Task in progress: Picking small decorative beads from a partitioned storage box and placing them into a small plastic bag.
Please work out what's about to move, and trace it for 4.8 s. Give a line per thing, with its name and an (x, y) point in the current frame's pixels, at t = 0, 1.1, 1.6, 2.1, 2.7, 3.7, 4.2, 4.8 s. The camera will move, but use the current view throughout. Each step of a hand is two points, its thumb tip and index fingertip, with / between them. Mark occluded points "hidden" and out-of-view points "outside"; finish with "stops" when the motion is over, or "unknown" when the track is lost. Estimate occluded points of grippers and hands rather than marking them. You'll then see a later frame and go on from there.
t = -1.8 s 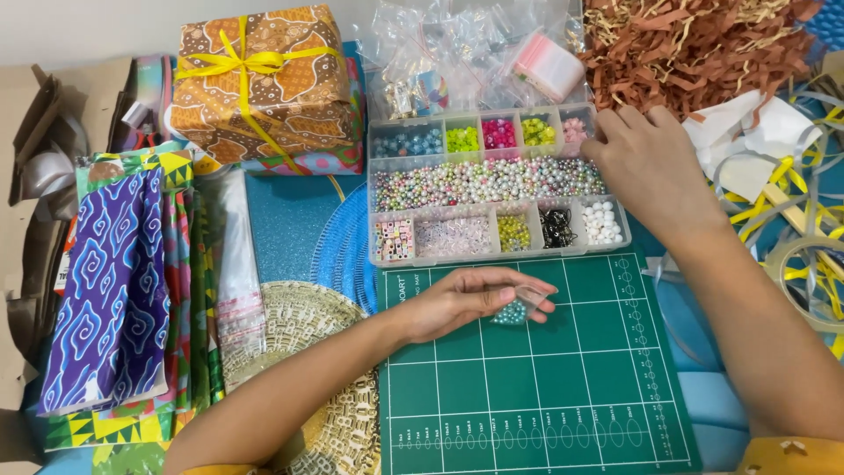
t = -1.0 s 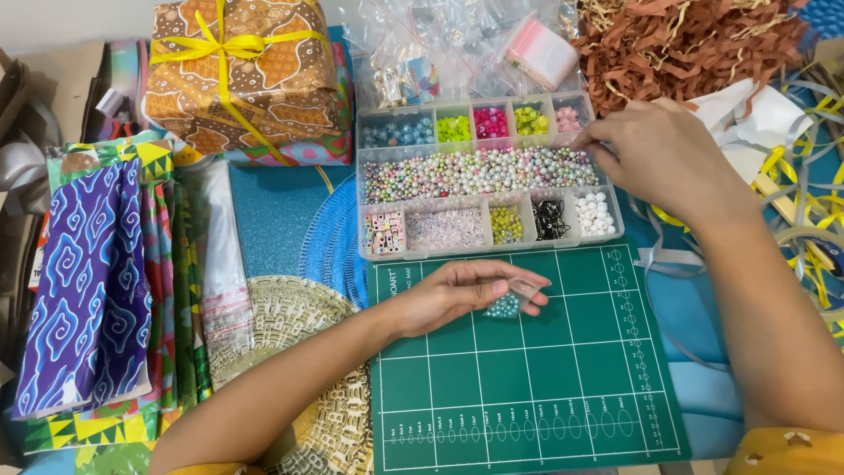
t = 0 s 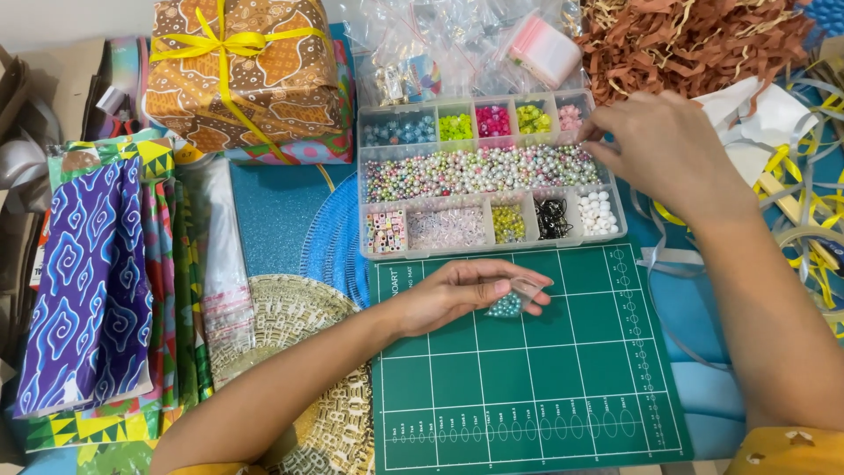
right hand: (587, 151)/(595, 140) (578, 149)/(581, 141) (540, 160)/(541, 153) (536, 153)/(539, 149) (538, 163)/(538, 159) (551, 176)/(541, 169) (549, 180)/(539, 172) (541, 239)/(533, 226)

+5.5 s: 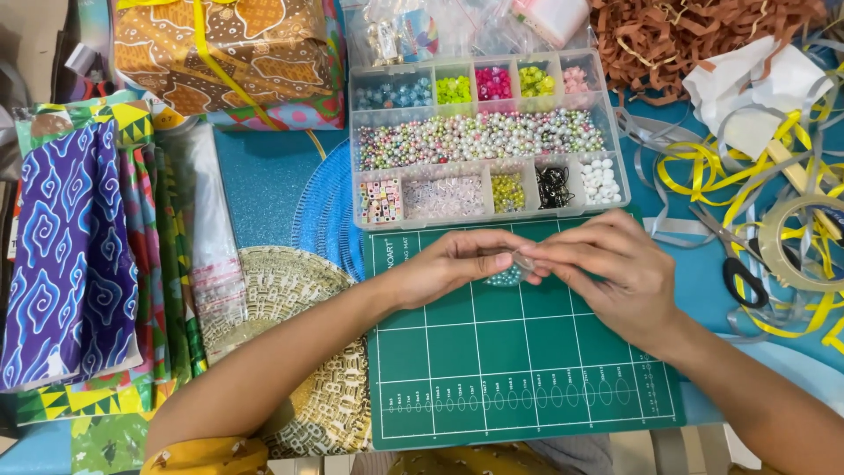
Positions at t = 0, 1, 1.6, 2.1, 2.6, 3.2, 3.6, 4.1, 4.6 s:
small plastic bag of teal beads: (506, 272) (523, 259) (553, 237) (506, 282) (510, 286) (507, 275) stops
left hand: (509, 261)/(542, 257) (520, 284)/(547, 273) (516, 269)/(530, 231) (510, 254)/(534, 229) (519, 262)/(543, 256) (507, 254)/(542, 251) (505, 243)/(538, 240) stops
right hand: (546, 262)/(534, 249) (544, 256)/(543, 245) (568, 242)/(577, 235) (533, 278)/(532, 273) (538, 269)/(532, 266) (586, 178)/(573, 168) (608, 96)/(610, 119) (601, 91)/(619, 126) (582, 102)/(571, 120)

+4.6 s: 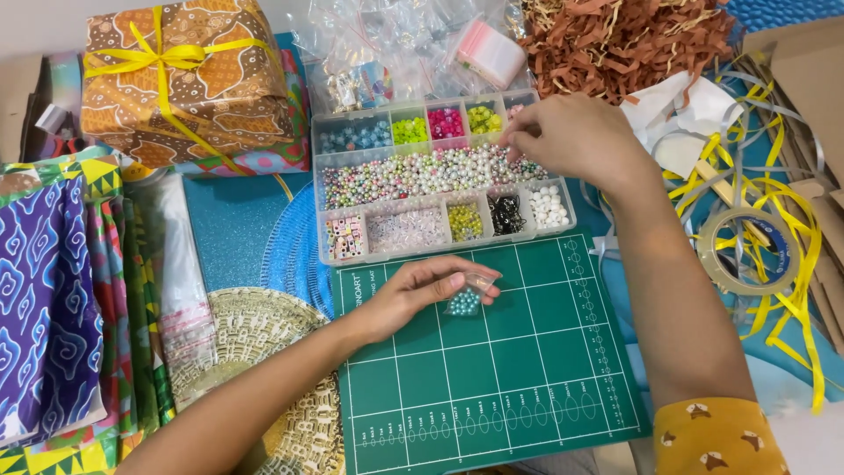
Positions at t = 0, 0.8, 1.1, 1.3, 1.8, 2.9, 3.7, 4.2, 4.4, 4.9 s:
right hand: (523, 141)/(517, 156) (505, 151)/(499, 163) (509, 149)/(502, 150) (504, 147)/(497, 145) (491, 156)/(484, 161) (509, 152)/(509, 154) (475, 157)/(476, 151) (450, 182)/(461, 183) (483, 254)/(481, 255) (474, 258)/(457, 246)

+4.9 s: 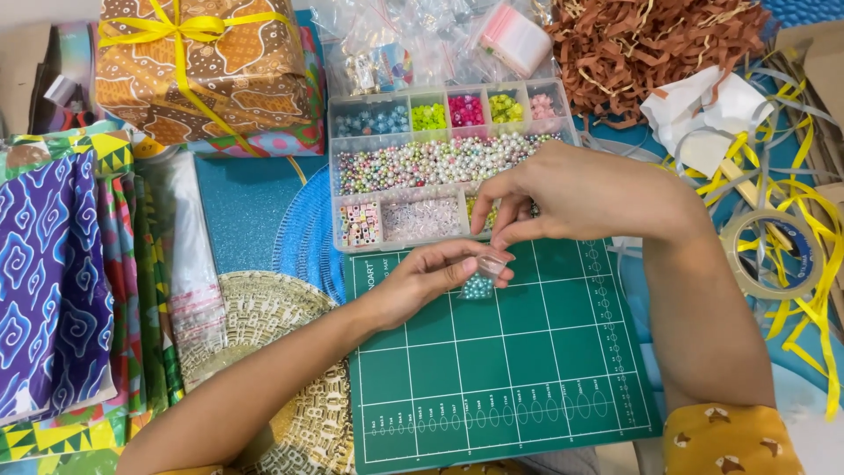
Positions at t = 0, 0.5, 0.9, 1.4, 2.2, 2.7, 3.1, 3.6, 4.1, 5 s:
right hand: (495, 247)/(477, 235) (491, 192)/(482, 190) (490, 152)/(474, 146) (491, 145)/(469, 140) (496, 146)/(478, 151) (508, 145)/(493, 166) (494, 161)/(482, 164) (491, 161)/(486, 160) (489, 159)/(487, 159) (479, 154)/(482, 156)

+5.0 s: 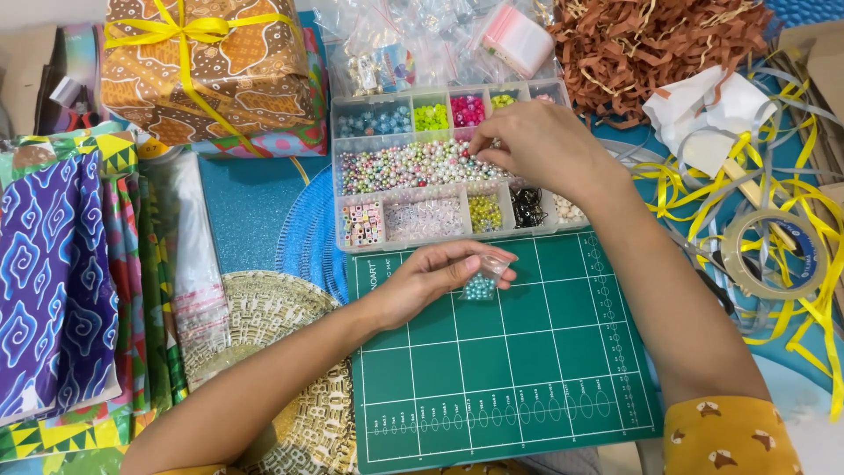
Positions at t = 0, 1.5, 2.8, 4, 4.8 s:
left hand: (478, 256)/(511, 254) (479, 255)/(510, 253) (493, 276)/(515, 267) (485, 272)/(516, 268) (487, 270)/(515, 266)
right hand: (481, 155)/(484, 157) (472, 153)/(470, 149) (517, 271)/(519, 255) (534, 158)/(528, 150) (538, 166)/(529, 155)

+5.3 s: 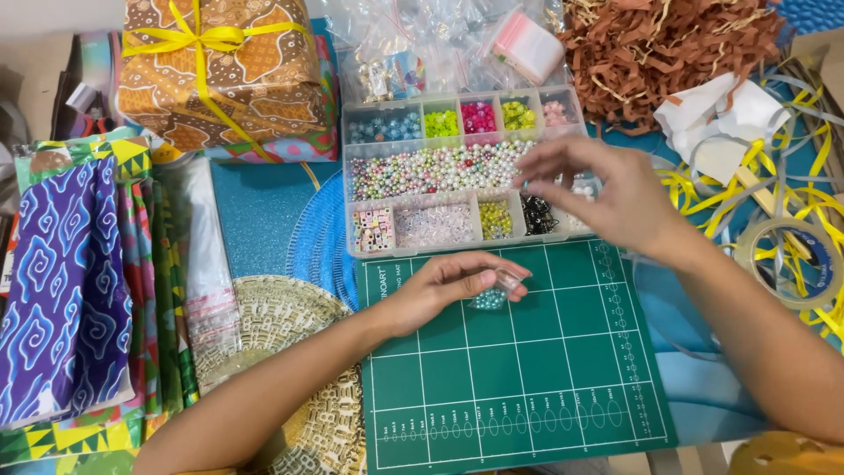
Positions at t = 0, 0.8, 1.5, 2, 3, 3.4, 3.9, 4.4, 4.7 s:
small plastic bag of teal beads: (492, 294) (490, 292) (502, 281) (521, 280) (578, 242) (587, 246) stops
small empty clear plastic bag: hidden hidden hidden hidden hidden hidden hidden (555, 258) (511, 307)
left hand: (496, 273)/(525, 269) (497, 274)/(522, 267) (507, 305)/(525, 280) (509, 312)/(522, 273) (512, 304)/(529, 299) (476, 114)/(482, 101) (453, 79)/(441, 46) (577, 231)/(571, 216) (519, 301)/(511, 292)
right hand: (532, 193)/(521, 164) (520, 284)/(513, 270) (522, 277)/(518, 270) (540, 279)/(555, 264) (579, 237)/(574, 231) (500, 341)/(496, 351) (503, 338)/(502, 333) (557, 311)/(543, 310) (571, 285)/(568, 283)

